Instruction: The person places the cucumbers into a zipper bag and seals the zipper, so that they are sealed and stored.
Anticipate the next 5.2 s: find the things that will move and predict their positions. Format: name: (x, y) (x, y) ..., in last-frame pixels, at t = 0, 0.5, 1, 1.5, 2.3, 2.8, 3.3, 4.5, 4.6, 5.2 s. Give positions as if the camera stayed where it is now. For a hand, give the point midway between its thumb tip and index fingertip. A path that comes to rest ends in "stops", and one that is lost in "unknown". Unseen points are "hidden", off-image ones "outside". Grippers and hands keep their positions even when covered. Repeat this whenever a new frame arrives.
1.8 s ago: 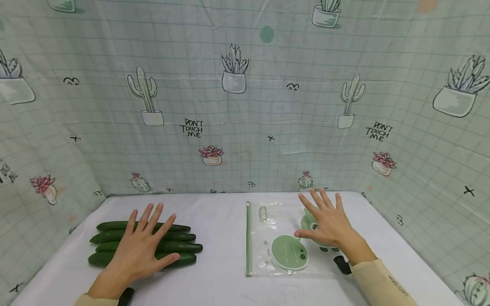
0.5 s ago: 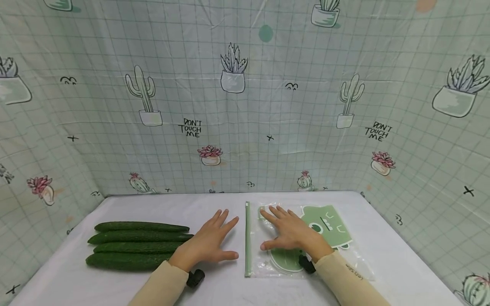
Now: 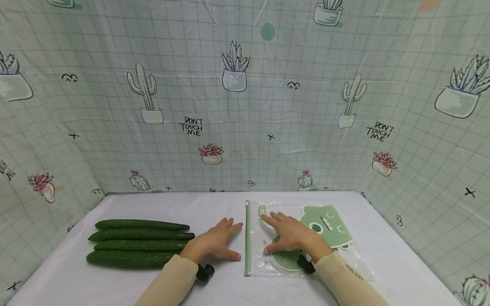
right hand: (264, 231) (263, 238) (260, 239) (261, 240) (262, 232) (260, 237) (258, 232) stops

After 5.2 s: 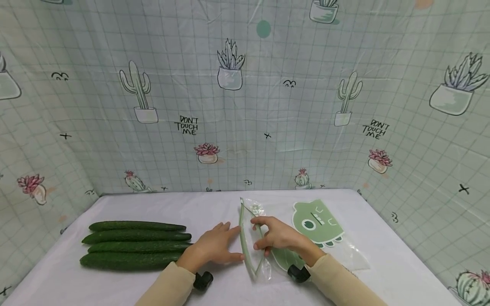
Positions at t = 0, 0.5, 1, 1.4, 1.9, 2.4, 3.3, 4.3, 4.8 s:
green cucumber: (136, 262) (136, 262) (136, 262) (136, 262) (136, 261) (151, 261) (165, 263) (208, 258) (217, 259)
left hand: (244, 240) (217, 247) (186, 249) (179, 257) (175, 262) (192, 260) (190, 263) (237, 255) (238, 260)

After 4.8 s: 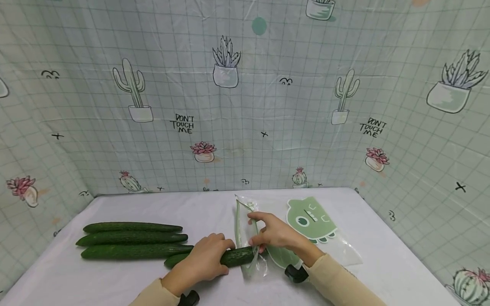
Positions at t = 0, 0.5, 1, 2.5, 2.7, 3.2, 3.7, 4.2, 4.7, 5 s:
green cucumber: (214, 259) (209, 261) (220, 256) (241, 251) (254, 248) (267, 250) (269, 249) (276, 249) (279, 249) (287, 248)
left hand: (234, 259) (210, 262) (227, 256) (235, 252) (243, 250) (241, 257) (242, 255) (247, 256) (244, 255) (251, 256)

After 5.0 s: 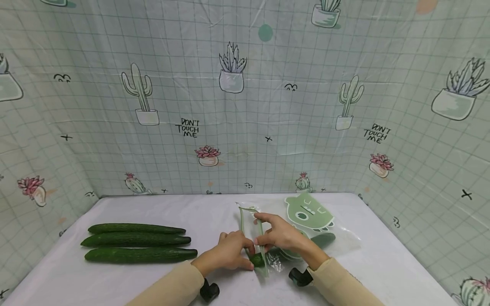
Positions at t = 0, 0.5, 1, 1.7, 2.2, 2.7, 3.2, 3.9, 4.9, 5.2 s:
green cucumber: (141, 255) (141, 255) (141, 255) (141, 256) (168, 255) (211, 252) (216, 255) (227, 253) (249, 249) (255, 247)
left hand: (255, 260) (252, 260) (213, 262) (175, 258) (198, 253) (240, 249) (227, 255) (207, 257) (226, 254) (222, 253)

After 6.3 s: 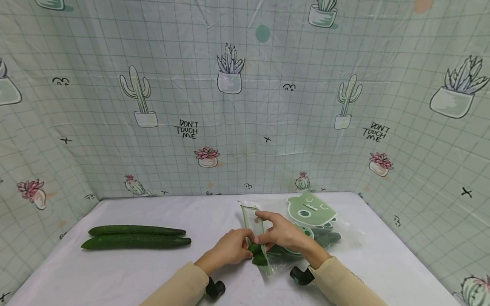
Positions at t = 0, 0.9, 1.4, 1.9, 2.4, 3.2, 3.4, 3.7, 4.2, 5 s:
green cucumber: (136, 242) (136, 242) (136, 242) (137, 242) (136, 244) (187, 245) (208, 242) (217, 243) (227, 240) (262, 234)
left hand: (255, 248) (210, 245) (167, 242) (152, 242) (145, 243) (193, 243) (212, 242) (222, 243) (232, 240) (253, 236)
right hand: (257, 224) (257, 224) (258, 225) (270, 226) (274, 225) (274, 226) (274, 226) (274, 226) (274, 224) (274, 222)

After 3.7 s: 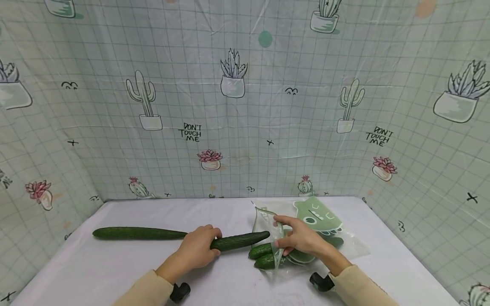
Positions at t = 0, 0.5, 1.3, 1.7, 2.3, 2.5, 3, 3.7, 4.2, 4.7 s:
green cucumber: (219, 245) (229, 243) (264, 237) (267, 237) (250, 243) (249, 242) (257, 240) (281, 234) stops
left hand: (223, 245) (234, 242) (255, 239) (250, 242) (229, 250) (227, 251) (232, 244) (256, 237) (242, 243) (243, 240)

